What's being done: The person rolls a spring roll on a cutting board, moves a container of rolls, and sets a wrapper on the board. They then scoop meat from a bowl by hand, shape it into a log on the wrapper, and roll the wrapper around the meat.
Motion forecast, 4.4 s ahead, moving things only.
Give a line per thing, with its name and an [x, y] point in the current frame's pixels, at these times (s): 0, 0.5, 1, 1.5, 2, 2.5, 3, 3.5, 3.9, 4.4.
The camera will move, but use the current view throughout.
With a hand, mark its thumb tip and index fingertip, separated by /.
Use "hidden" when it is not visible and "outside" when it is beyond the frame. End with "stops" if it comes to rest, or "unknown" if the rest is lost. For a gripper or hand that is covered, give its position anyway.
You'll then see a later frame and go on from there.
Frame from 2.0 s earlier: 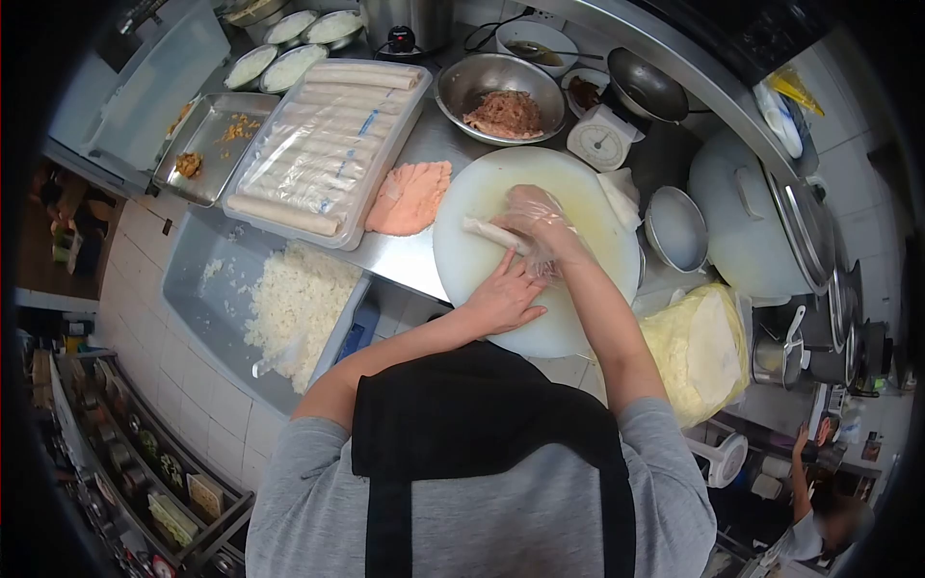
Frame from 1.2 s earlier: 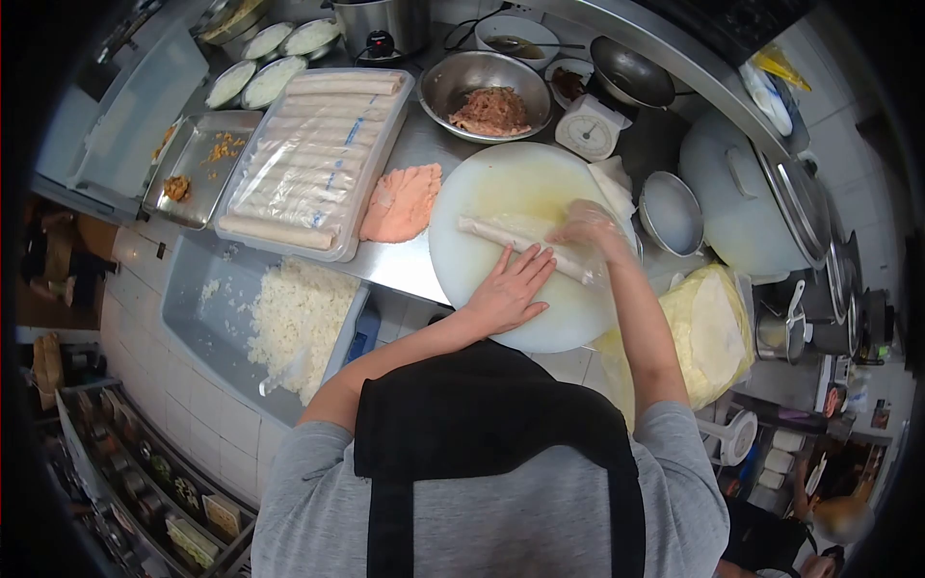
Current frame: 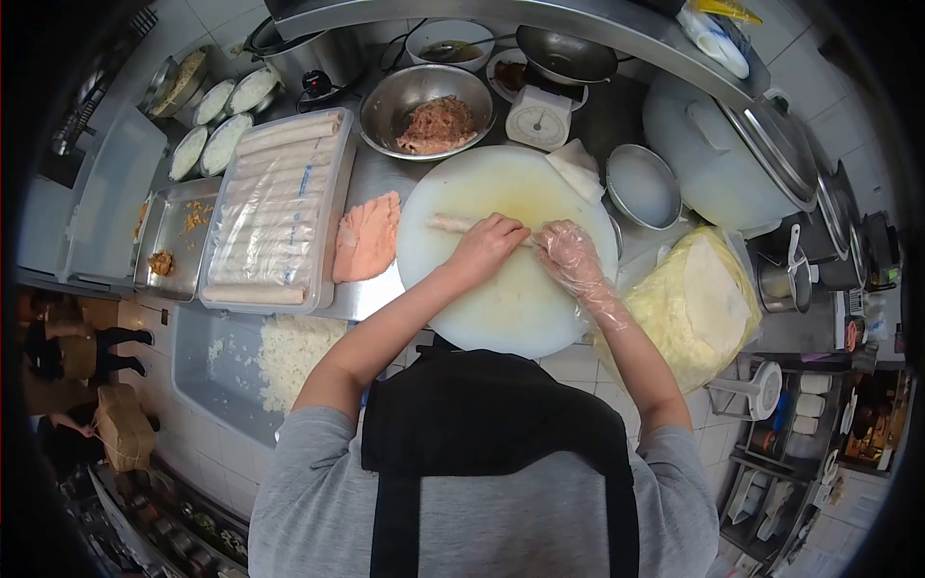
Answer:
spring roll: [506, 233] [498, 255] [511, 237] [519, 214] [598, 216] [619, 193] [571, 246] [561, 236] [559, 194] [542, 226]
left hand: [511, 250]/[524, 233] [503, 264]/[520, 249] [541, 271]/[536, 218] [584, 228]/[575, 205] [625, 240]/[637, 227] [665, 220]/[656, 217] [634, 253]/[638, 237] [620, 212]/[635, 148] [597, 207]/[585, 207] [602, 219]/[595, 210]
right hand: [542, 245]/[545, 241] [541, 260]/[543, 254] [608, 240]/[610, 234] [622, 284]/[624, 274] [607, 261]/[620, 225] [664, 230]/[656, 196] [598, 239]/[613, 207] [569, 249]/[541, 239] [577, 248]/[581, 206] [576, 220]/[576, 191]

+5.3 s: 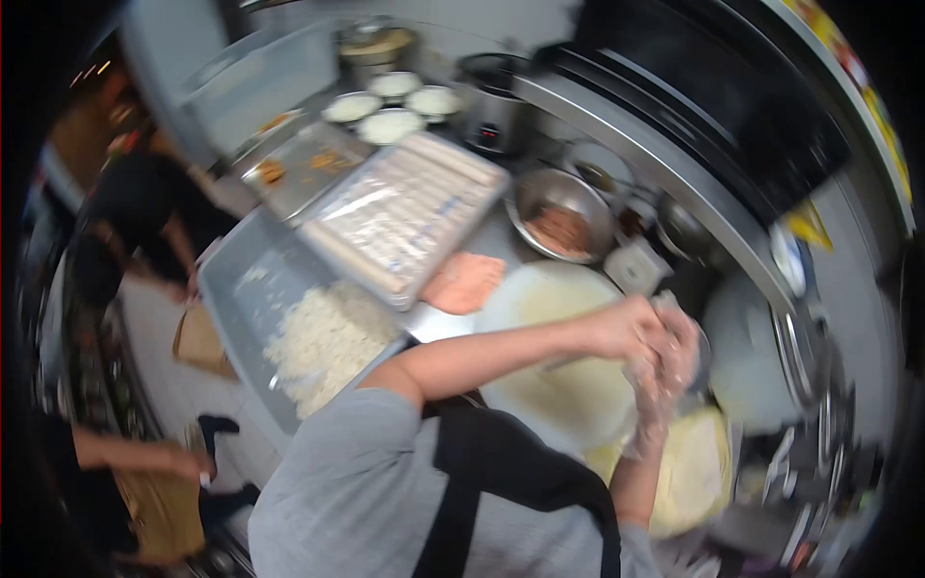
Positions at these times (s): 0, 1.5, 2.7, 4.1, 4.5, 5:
spring roll: [614, 340] [623, 318] [622, 325] [611, 345] [621, 336] [625, 321]
left hand: [644, 362]/[653, 354] [638, 333]/[640, 331] [636, 347]/[638, 341] [652, 371]/[662, 357] [659, 337]/[677, 299] [643, 346]/[632, 342]
right hand: [630, 364]/[644, 329] [629, 339]/[643, 310] [620, 372]/[630, 345] [622, 352]/[634, 324] [587, 349]/[592, 329] [625, 363]/[643, 329]

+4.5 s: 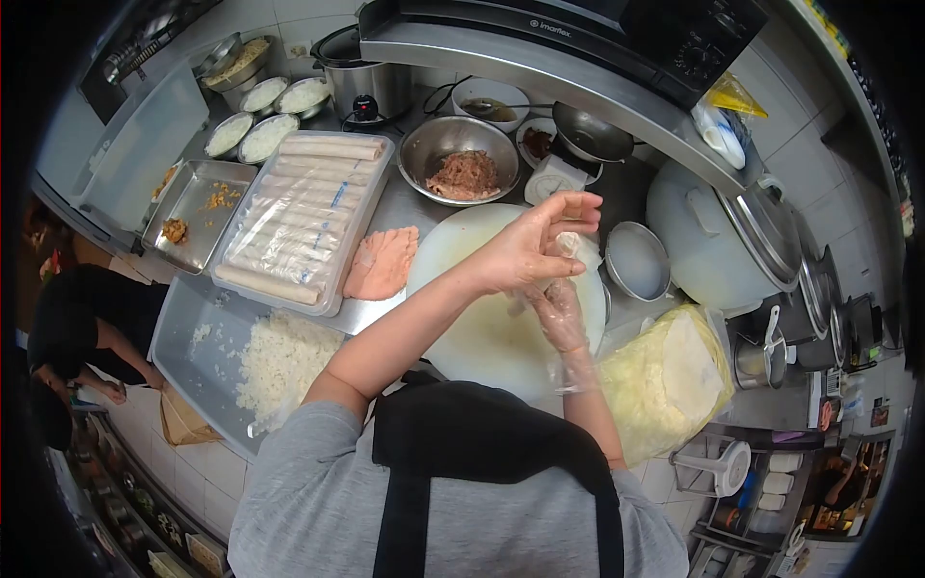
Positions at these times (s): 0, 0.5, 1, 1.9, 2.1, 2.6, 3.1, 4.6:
spring roll: [552, 267] [546, 254] [553, 260] [543, 281] [555, 288] [542, 279] [468, 271] [273, 272]
left hand: [587, 261]/[596, 212] [574, 275]/[562, 273] [583, 285]/[581, 277] [580, 298]/[578, 288] [596, 305]/[596, 292] [577, 300]/[578, 285] [284, 199]/[346, 161] [296, 276]/[312, 259]
right hand: [519, 293]/[520, 269] [559, 300]/[565, 258] [574, 286]/[575, 250] [568, 312]/[569, 280] [556, 306]/[561, 275] [545, 297]/[560, 270] [464, 288]/[451, 254] [483, 271]/[488, 252]

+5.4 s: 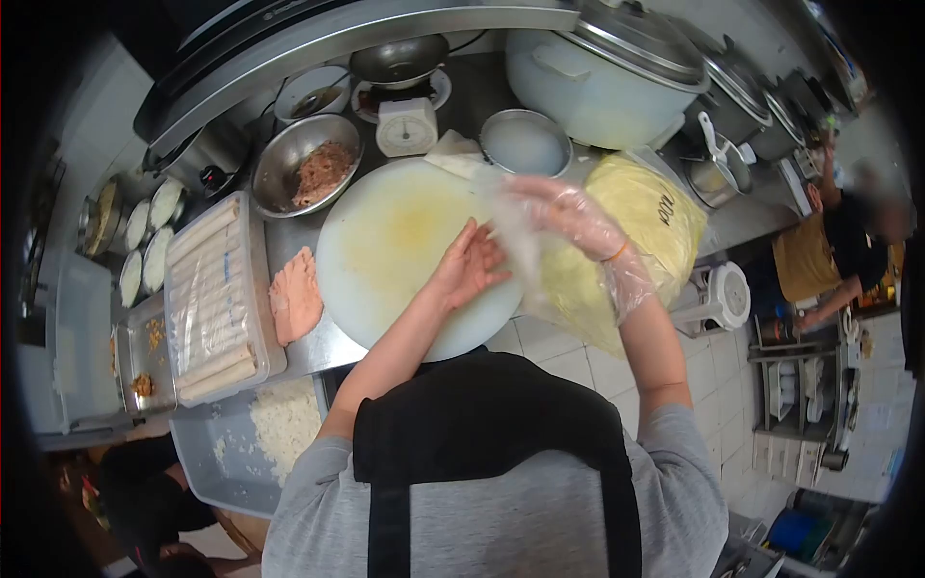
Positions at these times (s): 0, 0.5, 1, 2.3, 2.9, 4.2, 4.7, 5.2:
round spring roll wrapper: [516, 238] [428, 270] [448, 253] [425, 252] [434, 249] [427, 256] stops
left hand: [473, 220]/[504, 222] [405, 236]/[447, 225] [391, 242]/[430, 228] [360, 234]/[358, 217] [373, 267]/[376, 249] [362, 273]/[361, 258] [359, 274]/[356, 255] [359, 283]/[352, 259]
right hand: [530, 210]/[511, 183] [455, 288]/[450, 242] [520, 227]/[517, 234] [482, 243]/[495, 235] [499, 234]/[504, 223] [499, 258]/[503, 233] [489, 216]/[498, 189] [493, 229]/[495, 206]

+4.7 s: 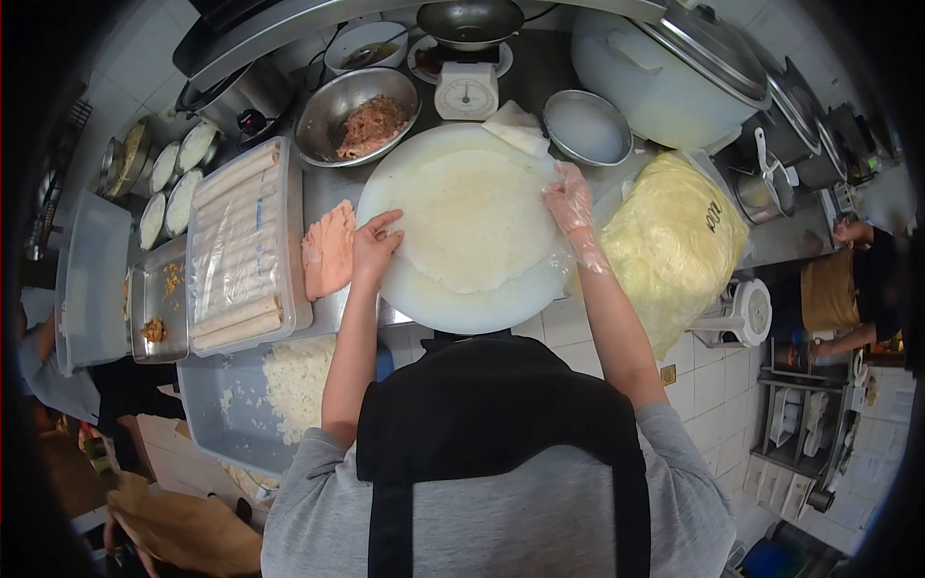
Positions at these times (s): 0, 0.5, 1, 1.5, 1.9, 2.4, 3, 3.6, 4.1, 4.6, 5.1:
left hand: [403, 234]/[401, 214] [402, 243]/[397, 218] [403, 238]/[399, 211] [406, 231]/[399, 206] [391, 235]/[383, 206] [422, 261]/[419, 244] [417, 259]/[416, 244] [419, 259]/[417, 244] [371, 219]/[361, 205] [339, 161]/[309, 158] [344, 169]/[310, 166]
right hand: [544, 193]/[556, 168] [547, 207]/[551, 184] [543, 205]/[539, 200] [540, 208]/[537, 196] [561, 209]/[563, 182] [516, 203]/[528, 174] [523, 169]/[522, 148] [520, 171]/[520, 157] [449, 131]/[452, 125] [346, 132]/[351, 127] [344, 147]/[341, 139]

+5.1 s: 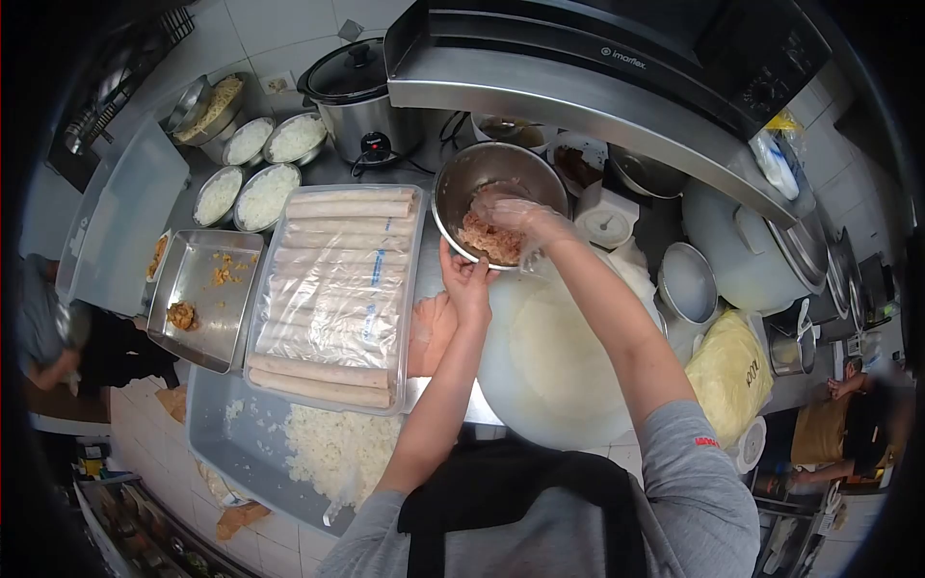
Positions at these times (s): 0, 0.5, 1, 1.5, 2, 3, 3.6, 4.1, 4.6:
steel bowl of ground meat: [500, 205] [499, 205] [500, 204] [507, 206] [510, 209] [506, 210] [505, 210] [516, 218] [516, 218]
handful of ground meat: hidden hidden hidden hidden hidden [518, 249] [511, 238] [634, 163] [637, 163]
left hand: [488, 260]/[445, 236] [485, 260]/[443, 237] [484, 259]/[441, 233] [487, 261]/[444, 230] [486, 257]/[442, 231] [478, 259]/[438, 231] [475, 252]/[437, 227] [494, 292]/[465, 264] [652, 434]/[686, 399]
right hand: [480, 228]/[475, 215] [486, 245]/[489, 242] [486, 247]/[490, 242] [504, 230]/[506, 225] [481, 251]/[480, 238] [504, 243]/[498, 247] [495, 228]/[489, 230] [658, 112]/[647, 112] [625, 146]/[632, 122]

